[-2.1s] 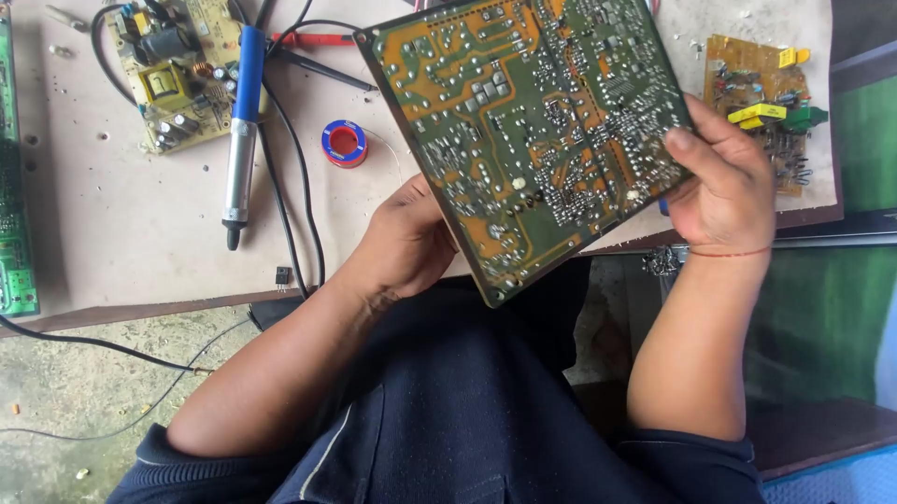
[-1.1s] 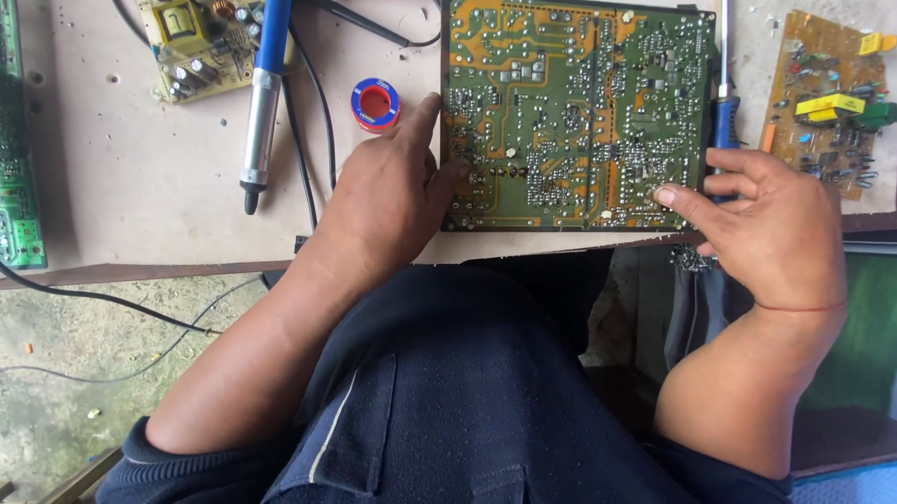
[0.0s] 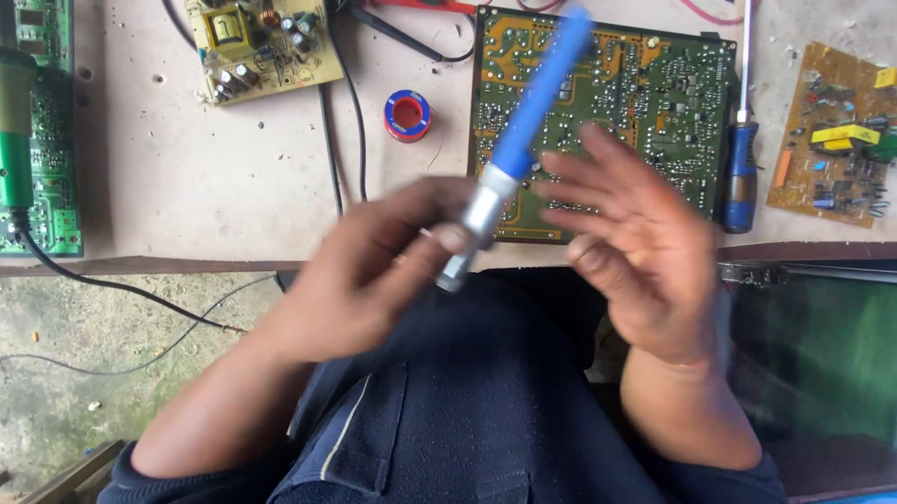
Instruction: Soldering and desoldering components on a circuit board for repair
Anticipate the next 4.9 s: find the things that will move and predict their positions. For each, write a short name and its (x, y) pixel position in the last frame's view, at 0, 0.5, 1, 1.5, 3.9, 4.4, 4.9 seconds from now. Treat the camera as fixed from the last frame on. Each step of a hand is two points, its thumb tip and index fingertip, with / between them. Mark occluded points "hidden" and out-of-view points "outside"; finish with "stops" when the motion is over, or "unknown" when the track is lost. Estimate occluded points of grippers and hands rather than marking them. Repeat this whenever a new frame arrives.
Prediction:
blue and silver desoldering pump: (505, 171) (759, 222) (534, 263) (340, 283) (435, 57) (442, 26) (466, 44)
green-handled soldering iron: (13, 84) (73, 155) (107, 196) (403, 158) (637, 194) (629, 196) (612, 195)
right hand: (580, 246)/(598, 138) (747, 216)/(743, 155) (529, 307)/(549, 221) (435, 302)/(417, 271) (688, 232)/(675, 192) (686, 241)/(677, 201) (647, 253)/(664, 207)

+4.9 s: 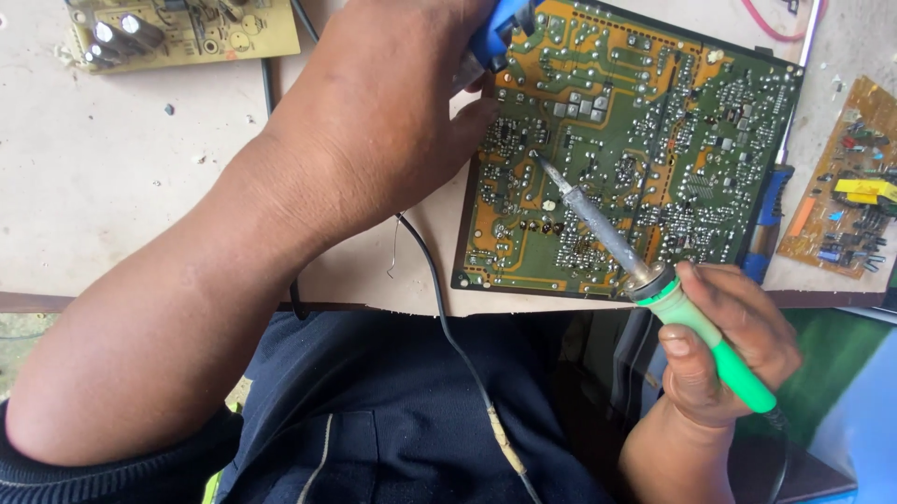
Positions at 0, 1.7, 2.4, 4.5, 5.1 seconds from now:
blue and silver desoldering pump: (488, 46) hidden (527, 104) (383, 59) (403, 51)
green-handled soldering iron: (655, 287) (636, 288) (638, 287) (685, 274) (665, 277)
left hand: (479, 94)/(473, 50) (416, 6)/(422, 96) outside/(563, 85) outside outside/(411, 27)
right hand: (670, 335)/(694, 277) (647, 335)/(671, 285) (648, 334)/(674, 281) (713, 314)/(731, 266) (691, 317)/(702, 268)

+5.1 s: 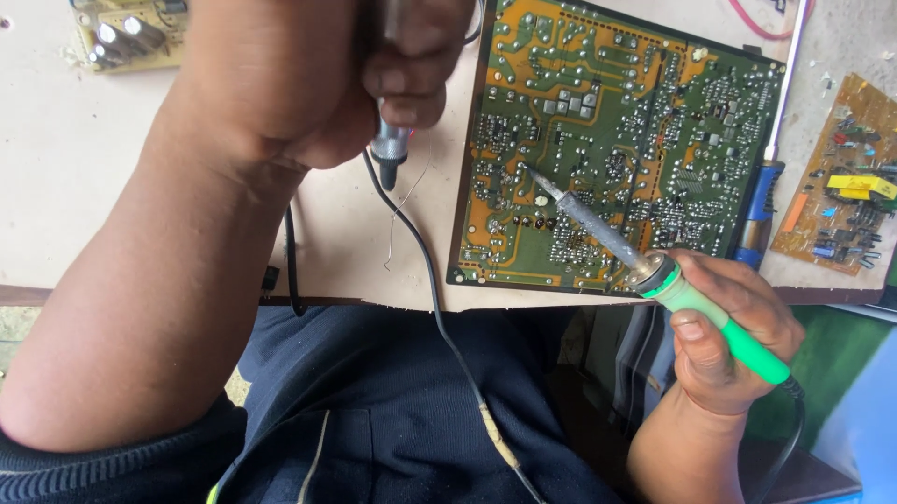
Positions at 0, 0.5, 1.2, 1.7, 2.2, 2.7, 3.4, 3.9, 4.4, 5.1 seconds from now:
blue and silver desoldering pump: (392, 56) (397, 152) (409, 106) (390, 150) (447, 57) (490, 94) (500, 53) (496, 93) (398, 46) (390, 90)
green-handled soldering iron: (657, 277) (646, 283) (645, 282) (645, 284) (647, 284) (644, 283) (646, 282) (644, 284) (690, 279) (663, 275)
left hand: outside/(401, 34) (532, 26)/(535, 46) (528, 26)/(534, 43) (498, 23)/(504, 57) outside/(483, 65) outside/(537, 55) (544, 34)/(551, 33) (545, 89)/(545, 88) (390, 12)/(420, 40) (349, 5)/(342, 39)
right hand: (683, 316)/(693, 268) (667, 322)/(679, 275) (660, 327)/(675, 280) (661, 326)/(675, 280) (662, 327)/(678, 279) (663, 326)/(676, 276) (661, 324)/(677, 275) (660, 327)/(674, 275) (722, 317)/(727, 272) (695, 312)/(696, 265)

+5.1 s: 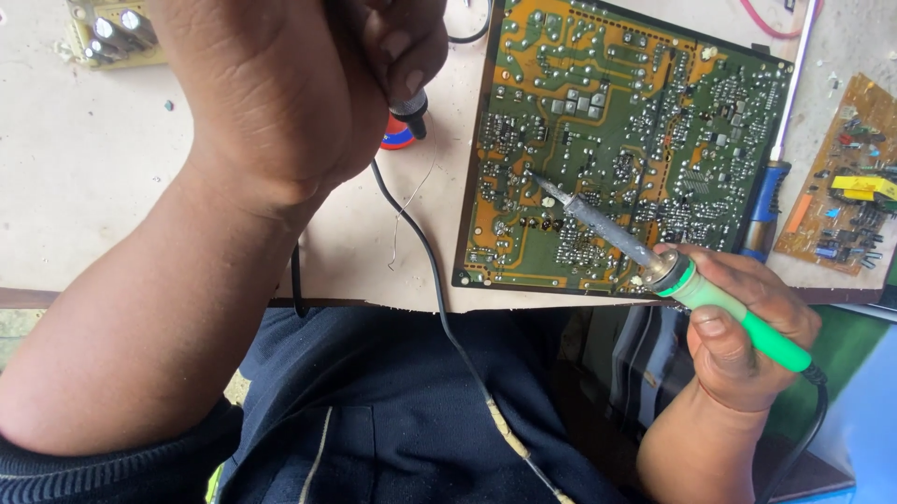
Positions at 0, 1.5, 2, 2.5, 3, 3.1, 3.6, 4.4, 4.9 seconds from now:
blue and silver desoldering pump: (399, 87) (433, 27) (377, 88) (467, 45) (506, 51) (508, 50) (517, 63) (427, 36) (396, 63)
green-handled soldering iron: (671, 274) (668, 278) (668, 275) (668, 275) (667, 276) (667, 276) (668, 276) (710, 265) (684, 265)
left hand: outside/(350, 33) outside/(486, 31) outside/(293, 2) outside/(482, 29) (557, 16)/(562, 15) (556, 15)/(558, 32) (561, 42)/(553, 38) outside/(440, 21) outside
right hand: (704, 312)/(705, 265) (692, 316)/(701, 268) (691, 314)/(701, 263) (690, 315)/(700, 265) (690, 316)/(700, 266) (689, 314)/(698, 264) (689, 313)/(698, 263) (749, 302)/(746, 255) (723, 297)/(720, 252)

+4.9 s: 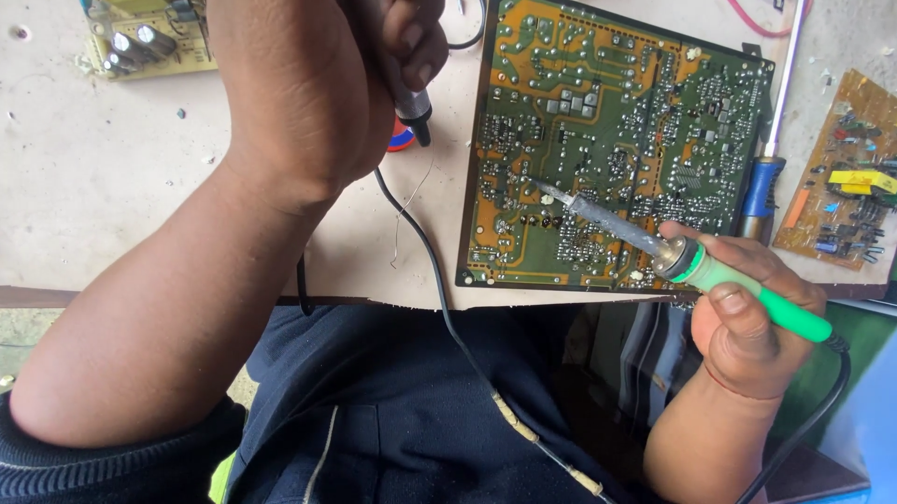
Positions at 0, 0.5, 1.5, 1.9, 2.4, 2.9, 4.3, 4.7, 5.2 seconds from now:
blue and silver desoldering pump: (395, 70) (390, 55) (418, 44) (414, 44) (413, 44) (459, 60) (499, 70) (511, 81) (525, 205)
left hand: outside/(370, 12) outside/(363, 18) outside/(415, 15) outside/(411, 14) outside/(447, 44) outside/(490, 36) (536, 32)/(533, 35) (559, 68)/(545, 47) (579, 196)/(569, 183)

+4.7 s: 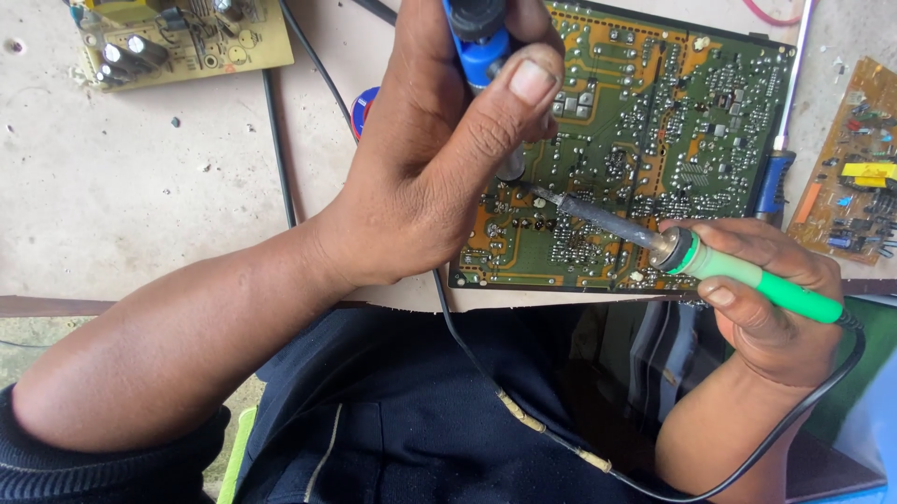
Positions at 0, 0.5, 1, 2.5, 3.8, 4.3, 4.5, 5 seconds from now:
blue and silver desoldering pump: (489, 87) (510, 211) (359, 49) hidden (400, 47) (431, 10) (510, 122) (493, 169)
green-handled soldering iron: (678, 252) (681, 250) (794, 240) (677, 256) (670, 279) (705, 287) (703, 283) (740, 279)
left hand: (537, 72)/(524, 50) (563, 203)/(556, 187) outside/(334, 18) unknown
right hand: (709, 287)/(714, 237) (710, 287)/(714, 236) (829, 281)/(825, 221) (709, 293)/(713, 245) (693, 313)/(705, 265) (732, 331)/(747, 284) (728, 326)/(743, 281) (763, 334)/(791, 293)

